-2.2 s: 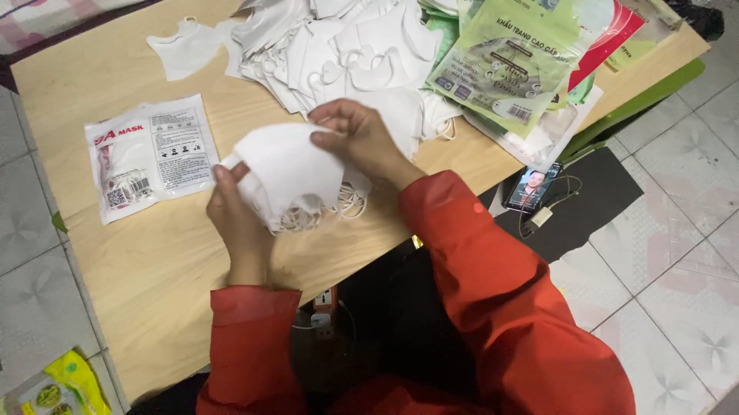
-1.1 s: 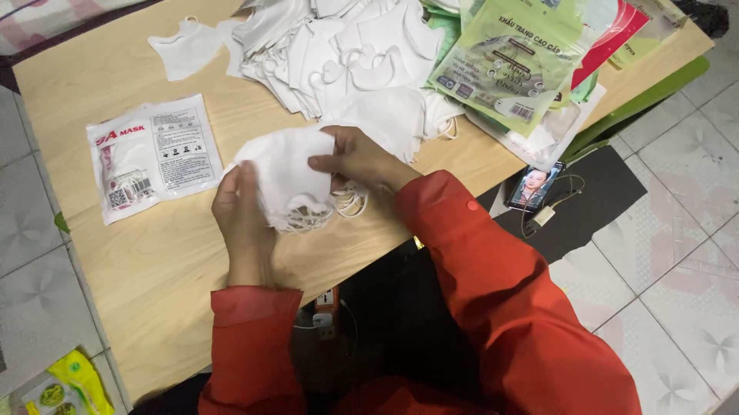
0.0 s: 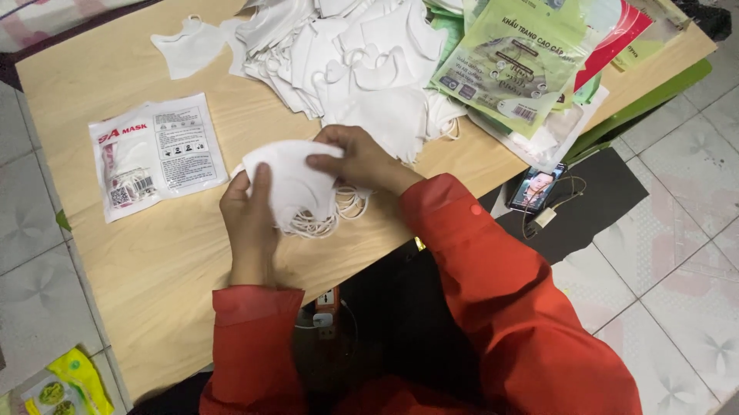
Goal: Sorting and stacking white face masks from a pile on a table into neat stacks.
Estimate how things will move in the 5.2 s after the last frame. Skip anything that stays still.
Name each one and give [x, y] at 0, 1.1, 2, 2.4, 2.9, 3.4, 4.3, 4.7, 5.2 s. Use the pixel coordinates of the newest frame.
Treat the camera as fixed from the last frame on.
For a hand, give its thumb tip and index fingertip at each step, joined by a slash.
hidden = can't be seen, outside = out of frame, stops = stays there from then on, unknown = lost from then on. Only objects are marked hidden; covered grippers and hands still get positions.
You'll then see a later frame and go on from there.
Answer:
stack of white face masks: [291, 187] [276, 185] [295, 195] [259, 178] [323, 189] [345, 151] [308, 168] [292, 168] [278, 163]
white face mask: hidden [323, 132] [295, 189] hidden hidden hidden hidden hidden hidden
white face mask: hidden hidden hidden [336, 158] [380, 105] [410, 59] [316, 113] [288, 159] hidden
left hand: [266, 165]/[272, 162] [254, 169]/[257, 160] [270, 171]/[273, 171] [218, 163]/[230, 154] [293, 167]/[297, 164] [325, 126]/[326, 125] [262, 137]/[278, 130] [261, 152]/[249, 137] [249, 158]/[243, 145]
right hand: [310, 161]/[314, 154] [327, 122]/[334, 103] [301, 152]/[301, 140] [355, 163]/[356, 137] [401, 103]/[410, 88] [430, 58]/[444, 52] [360, 84]/[360, 80] [327, 131]/[328, 114] [360, 113]/[364, 100]

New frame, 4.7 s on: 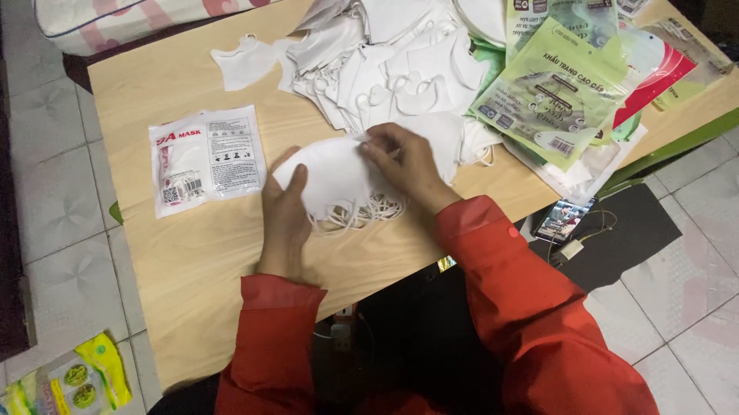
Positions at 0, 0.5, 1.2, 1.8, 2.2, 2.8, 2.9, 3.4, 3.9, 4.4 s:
stack of white face masks: [329, 181] [317, 176] [317, 178] [322, 172] [321, 179] [319, 174] [318, 174] [320, 174] [313, 176] [326, 179]
white face mask: hidden [372, 148] [318, 172] hidden hidden hidden hidden hidden hidden hidden
white face mask: hidden hidden [378, 167] [377, 161] [361, 136] [319, 167] [318, 168] [321, 167] hidden hidden
white face mask: hidden hidden hidden hidden hidden [379, 166] [379, 166] [384, 149] [372, 120] [325, 171]
left hand: [304, 164]/[292, 150] [291, 169]/[286, 157] [299, 171]/[288, 161] [298, 170]/[290, 158] [292, 168]/[290, 158] [301, 171]/[258, 145] [302, 171]/[260, 140] [296, 169]/[293, 159] stops
right hand: [366, 149]/[368, 133] [398, 134]/[402, 122] [375, 166]/[386, 140] [391, 174]/[396, 152] [378, 137]/[387, 117] [383, 163]/[393, 128] [388, 168]/[395, 134] [404, 145]/[404, 125] [414, 100]/[402, 98] [391, 137]/[399, 115]

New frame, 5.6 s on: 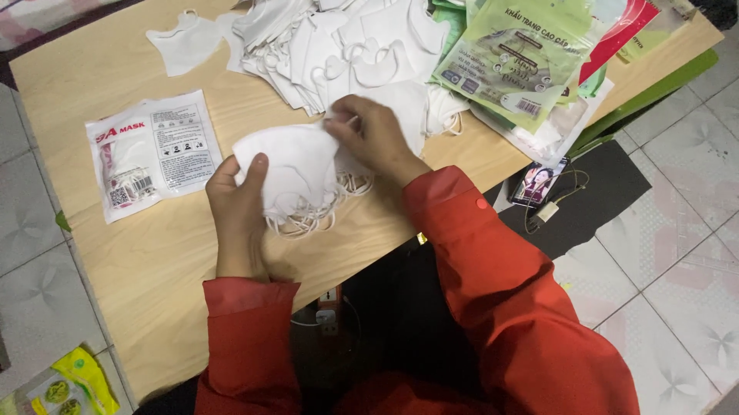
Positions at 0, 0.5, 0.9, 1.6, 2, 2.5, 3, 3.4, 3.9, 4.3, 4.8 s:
stack of white face masks: [289, 176] [284, 166] [275, 180] [274, 163] [274, 164] [274, 177] [286, 175] [272, 156] [291, 173] [294, 163] [296, 179]
white face mask: hidden [350, 139] [311, 122] [271, 154] [271, 153] hidden hidden hidden hidden hidden hidden
white face mask: hidden hidden hidden [347, 140] [349, 105] [317, 122] [294, 158] [350, 92] [305, 149] [292, 154] hidden
white face mask: hidden hidden hidden hidden hidden hidden hidden hidden hidden [360, 109] [324, 107]
left hand: [265, 158]/[261, 150] [257, 162]/[244, 142] [233, 147]/[249, 148] [247, 157]/[210, 131] [247, 160]/[249, 147] [224, 143]/[251, 148] [235, 152]/[246, 153] [236, 158]/[227, 151] [260, 152]/[266, 148] [256, 153]/[258, 153] [265, 157]/[268, 157]
right hand: [328, 124]/[333, 106] [364, 130]/[366, 112] [326, 115]/[332, 103] [361, 132]/[361, 115] [379, 81]/[373, 65] [356, 84]/[362, 100] [325, 132]/[337, 130] [394, 53]/[392, 67] [334, 104]/[345, 114] [365, 83]/[379, 81] [367, 82]/[370, 72]

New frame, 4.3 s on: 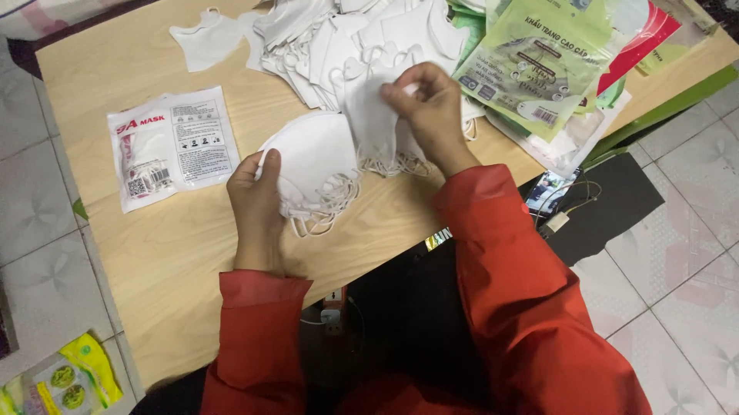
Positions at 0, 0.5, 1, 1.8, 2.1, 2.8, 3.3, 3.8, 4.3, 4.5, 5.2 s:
stack of white face masks: [309, 164] [310, 179] [315, 165] [238, 146] [268, 154] [310, 169] [310, 171] [301, 170] [312, 169] stops
white face mask: [379, 113] [344, 110] [314, 154] hidden hidden hidden hidden hidden hidden hidden hidden
bunch of white face masks: hidden hidden hidden [302, 174] [381, 99] [410, 109] stops
white face mask: hidden hidden hidden hidden hidden [372, 87] [361, 66] [299, 156] [311, 161] [308, 159] hidden
white face mask: hidden hidden hidden hidden hidden hidden hidden hidden [376, 100] [373, 101] [308, 163]
left hand: [274, 151]/[274, 152] [281, 156]/[284, 156] [288, 149]/[290, 153] [214, 150]/[226, 139] [235, 151]/[218, 140] [283, 162]/[287, 149] [280, 164]/[284, 151] [283, 155]/[278, 146] [293, 164]/[296, 147] [291, 164]/[295, 150] [293, 156]/[292, 150]
right hand: [384, 88]/[399, 86] [388, 87]/[391, 77] [334, 128]/[333, 121] [302, 184]/[308, 141] [369, 122]/[387, 76] [384, 103]/[412, 59] [383, 86]/[386, 69] [326, 134]/[334, 102] [392, 107]/[417, 73] [398, 101]/[407, 83] [355, 119]/[357, 101]

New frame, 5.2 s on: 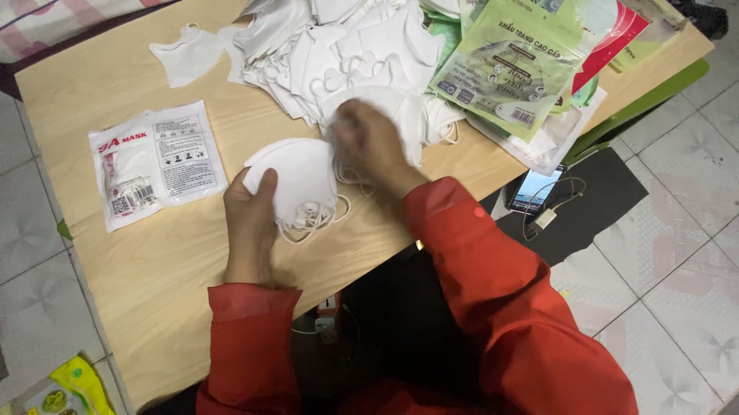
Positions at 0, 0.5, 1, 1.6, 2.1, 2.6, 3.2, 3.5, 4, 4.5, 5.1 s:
white face mask: hidden [353, 116] [297, 169] [299, 174] hidden hidden hidden hidden hidden hidden hidden
white face mask: hidden hidden hidden [358, 116] [350, 124] [349, 119] [292, 173] [297, 177] hidden hidden hidden
white face mask: hidden hidden hidden hidden hidden hidden hidden [355, 120] [344, 95] [281, 164] [294, 174]
right hand: [338, 130]/[338, 112] [378, 114]/[382, 103] [310, 154]/[315, 128] [373, 122]/[391, 92] [373, 105]/[376, 104] [381, 98]/[376, 90] [330, 123]/[331, 112] [375, 131]/[383, 96] [373, 86]/[379, 83] [302, 144]/[310, 145] [380, 127]/[383, 113]

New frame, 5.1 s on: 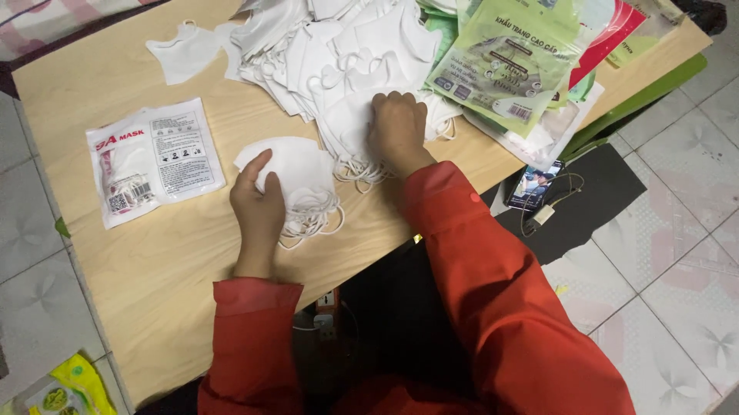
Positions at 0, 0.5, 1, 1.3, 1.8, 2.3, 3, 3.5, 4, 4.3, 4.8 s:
white face mask: [352, 119] [322, 109] [289, 167] [293, 170] hidden hidden hidden hidden hidden hidden hidden
white face mask: hidden hidden hidden [351, 121] [300, 116] [284, 170] hidden hidden hidden hidden hidden
white face mask: hidden hidden hidden hidden hidden [344, 127] [310, 111] [290, 165] hidden hidden hidden
white face mask: hidden hidden hidden hidden hidden hidden hidden hidden [353, 125] [346, 98] [290, 170]
left hand: [272, 176]/[268, 151] [235, 156]/[267, 157] [271, 170]/[261, 155] [273, 178]/[261, 148] [243, 152]/[271, 155] [271, 167]/[242, 147] [256, 156]/[273, 158] [278, 166]/[268, 155] [287, 173]/[265, 146] [283, 176]/[282, 160] [277, 166]/[281, 164]
right hand: [374, 123]/[377, 109] [354, 112]/[348, 106] [353, 128]/[350, 117] [385, 120]/[379, 113] [334, 113]/[334, 101] [369, 132]/[368, 115] [335, 107]/[338, 89] [326, 132]/[329, 96] [374, 140]/[367, 129] [374, 98]/[368, 93] [307, 172]/[304, 167]

